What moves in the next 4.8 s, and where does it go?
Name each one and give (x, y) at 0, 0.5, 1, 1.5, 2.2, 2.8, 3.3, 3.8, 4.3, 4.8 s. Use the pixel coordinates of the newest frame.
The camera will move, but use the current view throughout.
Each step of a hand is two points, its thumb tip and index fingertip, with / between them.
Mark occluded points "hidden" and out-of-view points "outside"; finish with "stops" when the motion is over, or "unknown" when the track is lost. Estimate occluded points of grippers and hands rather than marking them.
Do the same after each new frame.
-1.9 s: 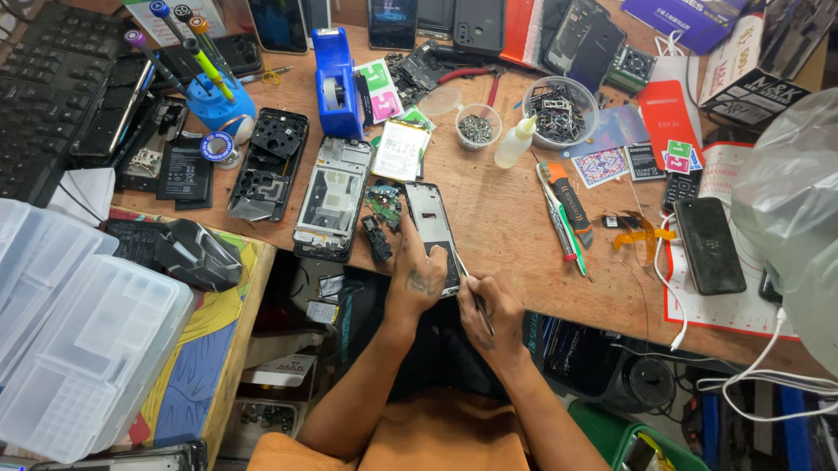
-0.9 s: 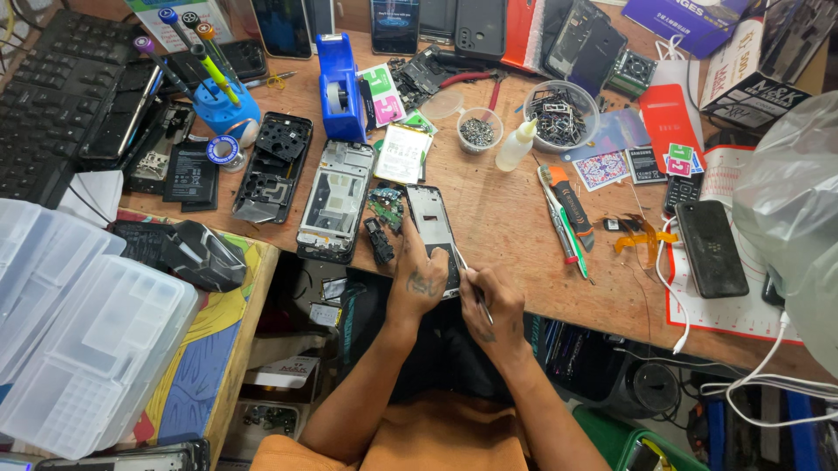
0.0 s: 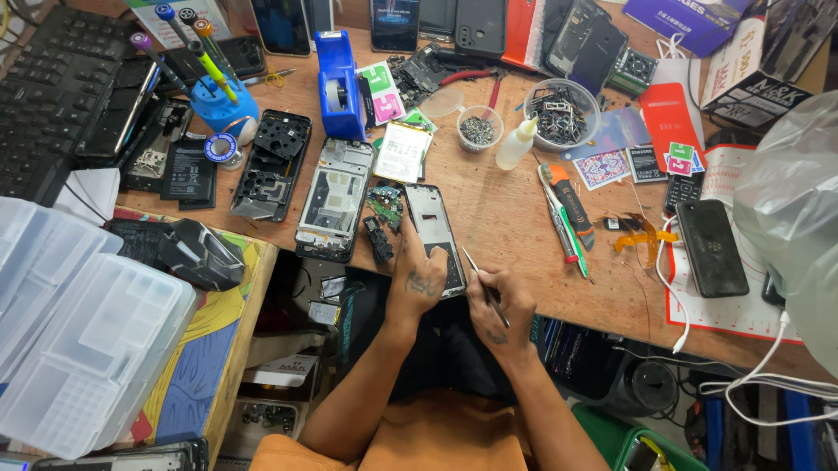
silver and black phone frame: (435, 241) (433, 239) (433, 238) (435, 239) (433, 239) (434, 242) (435, 244) (434, 245) (440, 254) (452, 258)
slim metal tweezers: (486, 287) (483, 294) (476, 280) (478, 284) (476, 288) (479, 291) (477, 290) (475, 277) (498, 272) (512, 275)
left hand: (433, 249)/(402, 203) (435, 244)/(404, 202) (436, 248)/(400, 205) (433, 249)/(401, 207) (433, 247)/(402, 200) (435, 250)/(405, 208) (437, 254)/(419, 219) (436, 251)/(432, 244) (440, 267)/(429, 219) (451, 271)/(447, 236)
right hand: (472, 274)/(482, 276) (470, 277)/(481, 283) (464, 265)/(474, 268) (465, 268)/(476, 270) (463, 274)/(473, 278) (467, 279)/(478, 281) (465, 276)/(476, 284) (461, 266)/(470, 265) (467, 271)/(468, 252) (481, 261)/(478, 268)

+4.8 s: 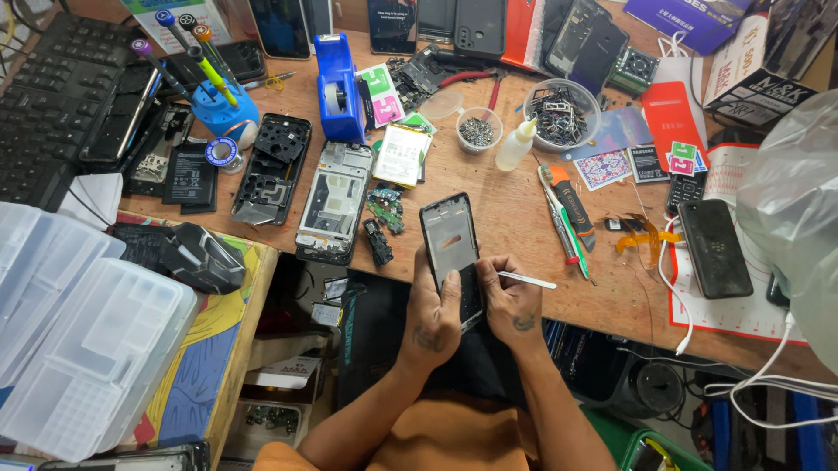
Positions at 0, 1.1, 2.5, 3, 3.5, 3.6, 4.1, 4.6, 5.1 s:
slim metal tweezers: (513, 276) (519, 277) (486, 286) (522, 283) (497, 285) stops
left hand: (451, 273)/(447, 238) (452, 286)/(448, 249) (451, 285)/(440, 239) (439, 278)/(428, 238) (443, 284)/(435, 245) (444, 284)/(436, 245) (447, 285)/(438, 244) (442, 279)/(437, 240) (459, 291)/(458, 244)
right hand: (482, 263)/(479, 269) (483, 263)/(480, 266) (463, 263)/(473, 265) (500, 261)/(493, 277) (467, 261)/(462, 265) (466, 266)/(458, 263) (471, 262)/(467, 268) (476, 275)/(468, 267) (474, 268)/(474, 270)

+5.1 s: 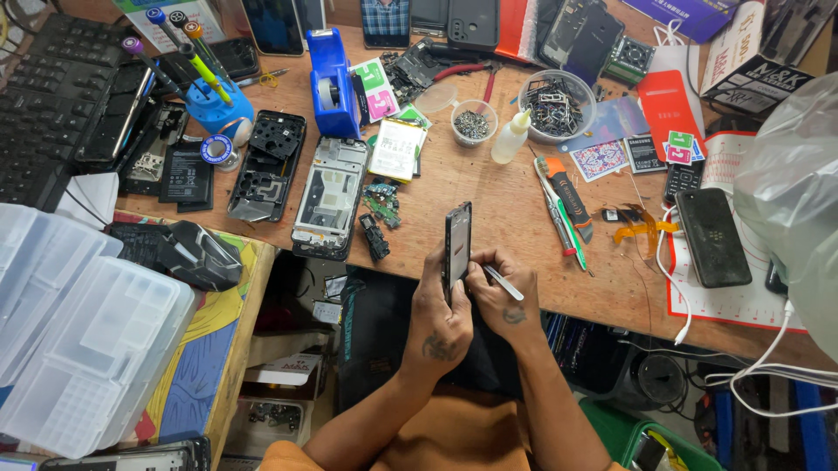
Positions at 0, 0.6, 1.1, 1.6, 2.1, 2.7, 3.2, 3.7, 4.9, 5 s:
silver and black phone frame: (458, 259) (455, 262) (449, 259) (434, 259) (448, 262) stops
slim metal tweezers: (496, 276) (506, 278) (504, 279) (507, 272) (517, 305) (524, 302) hidden hidden (525, 266) (531, 277)
left hand: (455, 285)/(453, 238) (452, 284)/(447, 240) (446, 282)/(441, 240) (433, 264)/(423, 231) (446, 265)/(440, 233) (447, 263)/(441, 234) (446, 263)/(440, 232) (445, 262)/(437, 230) (442, 261)/(431, 218) (442, 261)/(431, 218)
right hand: (471, 262)/(471, 263) (473, 258)/(471, 265) (473, 273)/(468, 259) (490, 318)/(490, 241) (519, 283)/(509, 259) (518, 277)/(509, 274) (558, 284)/(555, 275) (562, 266)/(543, 253) (531, 260)/(522, 241) (529, 278)/(526, 250)

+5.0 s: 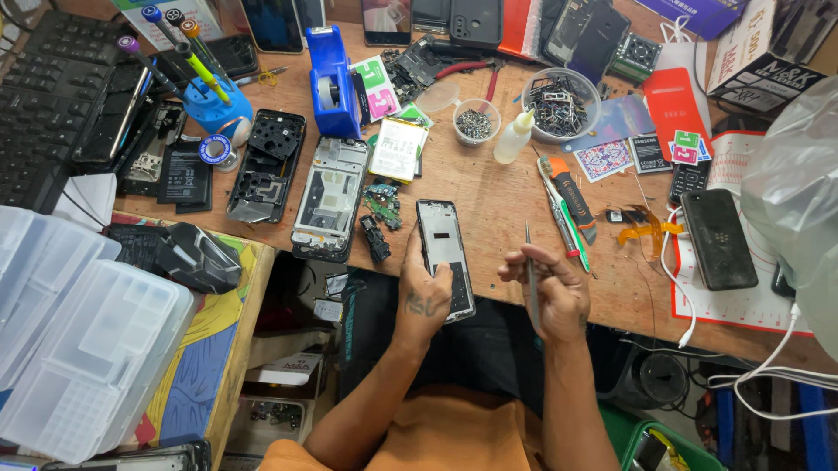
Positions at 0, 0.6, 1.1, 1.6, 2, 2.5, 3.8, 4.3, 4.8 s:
silver and black phone frame: (445, 260) (446, 259) (444, 257) (440, 257) (441, 258) (442, 258) (449, 257) (509, 241) (455, 267)
slim metal tweezers: (532, 277) (498, 291) (488, 285) (479, 278) (488, 272) (517, 285) (533, 285) (568, 294) (523, 303)
left hand: (443, 261)/(431, 218) (445, 261)/(432, 218) (442, 260)/(430, 215) (439, 261)/(429, 216) (439, 260)/(432, 224) (439, 263)/(432, 207) (443, 240)/(445, 264) (440, 256)/(436, 247) (437, 243)/(442, 205)
right hand: (530, 279)/(527, 250) (481, 274)/(481, 267) (471, 266)/(477, 261) (465, 259)/(472, 259) (472, 260)/(474, 251) (502, 267)/(492, 260) (522, 271)/(512, 261) (529, 270)/(546, 263) (482, 283)/(491, 279)

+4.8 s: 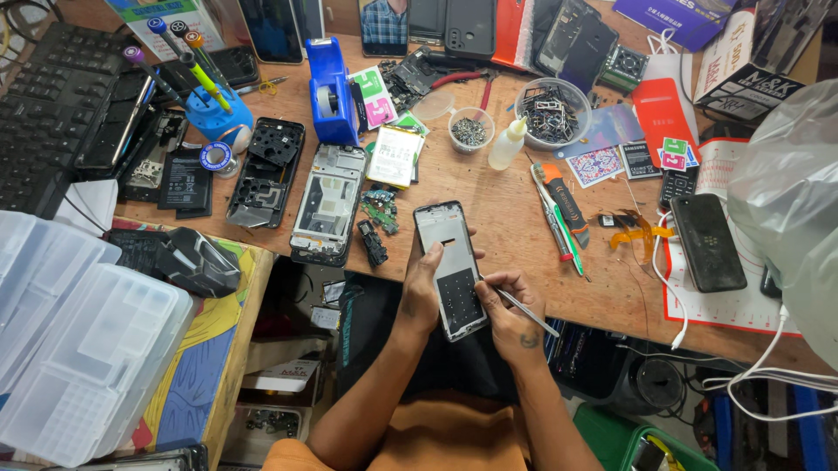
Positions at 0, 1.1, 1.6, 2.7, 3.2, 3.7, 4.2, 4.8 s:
silver and black phone frame: (452, 270) (451, 289) (449, 290) stops
slim metal tweezers: (519, 305) (504, 304) (489, 312) (487, 311) (480, 297) (477, 290) (480, 299) (478, 297)
left hand: (433, 246)/(439, 209) (422, 251)/(464, 272) (422, 256)/(456, 269) (420, 257)/(456, 273) (421, 260)/(454, 272) (418, 260)/(446, 263) (414, 256)/(452, 269) (420, 260)/(456, 269)
right hand: (479, 286)/(487, 282) (489, 282)/(491, 272) (472, 294)/(482, 293) (474, 292)/(481, 289) (464, 281)/(472, 279) stops

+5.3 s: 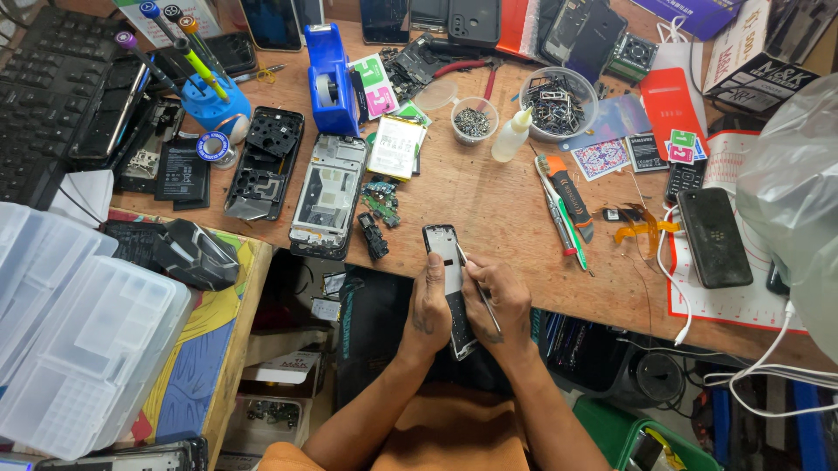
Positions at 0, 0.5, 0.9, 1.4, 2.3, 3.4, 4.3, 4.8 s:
silver and black phone frame: (450, 290) (453, 290) (452, 289) (452, 291) (454, 290) (455, 291) (467, 301) (471, 306)
slim metal tweezers: (479, 288) (498, 279) (491, 292) (480, 286) (490, 291) (484, 283) (501, 273) (500, 266)
left hand: (428, 256)/(460, 265) (425, 253)/(466, 270) (426, 253)/(463, 265) (430, 257)/(463, 262) (428, 255)/(465, 265) (432, 256)/(462, 257) (459, 272)/(479, 257) (480, 275)/(479, 247)
right hand: (463, 270)/(475, 270) (478, 266)/(480, 250) (473, 269)/(478, 264) (466, 265)/(475, 265) (474, 272)/(480, 269) (463, 266)/(474, 257) (480, 250)/(480, 240) (483, 253)/(488, 253)

